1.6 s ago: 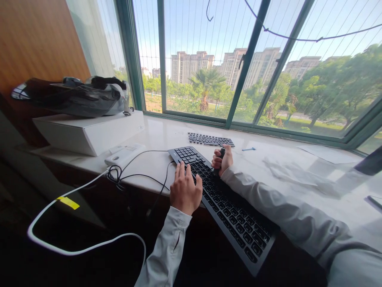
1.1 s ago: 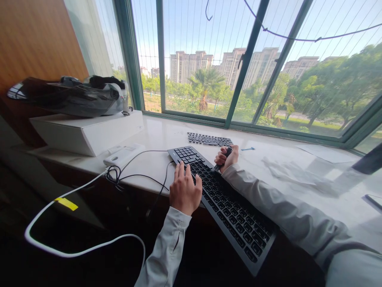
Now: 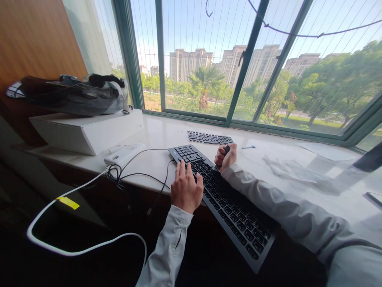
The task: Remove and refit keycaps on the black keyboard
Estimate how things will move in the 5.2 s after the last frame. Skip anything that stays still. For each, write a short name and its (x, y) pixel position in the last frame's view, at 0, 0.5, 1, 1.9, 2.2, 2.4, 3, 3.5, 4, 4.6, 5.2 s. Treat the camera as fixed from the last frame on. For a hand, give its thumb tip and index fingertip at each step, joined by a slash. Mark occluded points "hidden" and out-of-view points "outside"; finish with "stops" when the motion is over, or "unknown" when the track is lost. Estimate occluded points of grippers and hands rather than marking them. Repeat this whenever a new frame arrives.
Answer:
right hand: (227, 144)/(226, 151) (235, 147)/(233, 153) (229, 143)/(228, 152) (228, 143)/(226, 151) (226, 143)/(224, 152) (230, 145)/(227, 152) (222, 142)/(220, 151) (229, 149)/(228, 154) (228, 144)/(226, 151) (232, 149)/(230, 155) (230, 144)/(228, 151)

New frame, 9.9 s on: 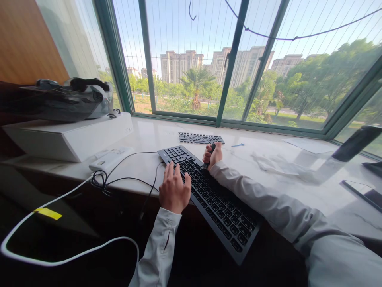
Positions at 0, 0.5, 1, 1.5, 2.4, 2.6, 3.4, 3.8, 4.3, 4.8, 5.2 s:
black keyboard: (207, 191) (207, 191) (207, 191) (207, 191) (207, 191) (207, 191) (210, 191) (207, 194) (207, 195) (224, 202) (226, 196)
black keycap puller tool: (209, 155) (212, 157) (211, 158) (213, 154) (225, 147) (228, 154) (232, 157) (238, 160) (233, 157) (237, 162) (230, 167)
left hand: (186, 173)/(180, 164) (186, 173)/(180, 165) (186, 173)/(181, 164) (187, 174)/(182, 164) (186, 173)/(185, 165) (197, 185)/(200, 176) (231, 231)/(238, 214) (215, 236)/(226, 222) (227, 246)/(236, 243) (240, 280)/(243, 282) (248, 269)/(252, 267)
right hand: (214, 142)/(212, 149) (216, 145)/(215, 150) (218, 140)/(213, 150) (219, 155)/(221, 152) (233, 139)/(234, 141) (231, 142)/(235, 142) (239, 138)/(231, 143) (239, 139)/(231, 147) (243, 137)/(232, 145) (242, 136)/(240, 148) (232, 139)/(235, 153)

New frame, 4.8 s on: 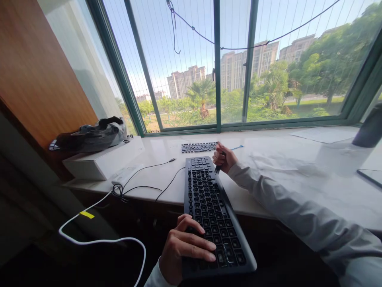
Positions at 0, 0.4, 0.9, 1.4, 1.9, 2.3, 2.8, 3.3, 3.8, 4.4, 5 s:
black keyboard: (207, 201) (210, 196) (220, 190) (219, 192) stops
left hand: (209, 260)/(214, 263) (219, 254)/(225, 253) (250, 232)/(252, 228) (235, 230)/(243, 220) (218, 210)/(225, 199) stops
right hand: (218, 142)/(221, 152) (216, 145)/(222, 157) (225, 144)/(231, 152) (222, 145)/(227, 153) (227, 147)/(230, 154) (227, 147)/(230, 154) (223, 147)/(226, 154) (225, 147)/(228, 155) (225, 151)/(228, 155) (219, 146)/(225, 154) (227, 150)/(231, 156)

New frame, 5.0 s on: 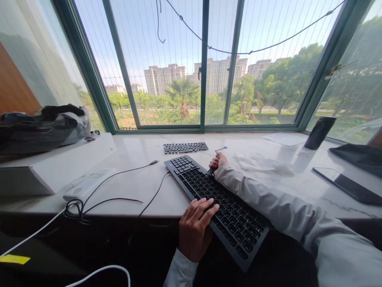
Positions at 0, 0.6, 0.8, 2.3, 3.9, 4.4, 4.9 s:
black keycap puller tool: (213, 167) (210, 167) (213, 166) (212, 165) (199, 167) (210, 166) (212, 160)
right hand: (216, 152)/(220, 157) (206, 148)/(213, 156) (215, 150)/(219, 157) (211, 146)/(217, 154) (192, 164)/(201, 168) (204, 148)/(213, 155) (218, 146)/(216, 151)

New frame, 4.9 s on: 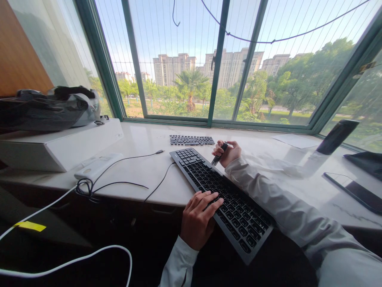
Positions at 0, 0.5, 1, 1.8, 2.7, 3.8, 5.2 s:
black keycap puller tool: (219, 154) (222, 153) (223, 154) (221, 158) (216, 158) (218, 162) (215, 157)
right hand: (228, 140)/(225, 145) (229, 140)/(226, 143) (228, 141)/(227, 144) (223, 144)/(227, 150) (212, 144)/(217, 153) (217, 145)/(222, 153) (211, 149)/(219, 153)

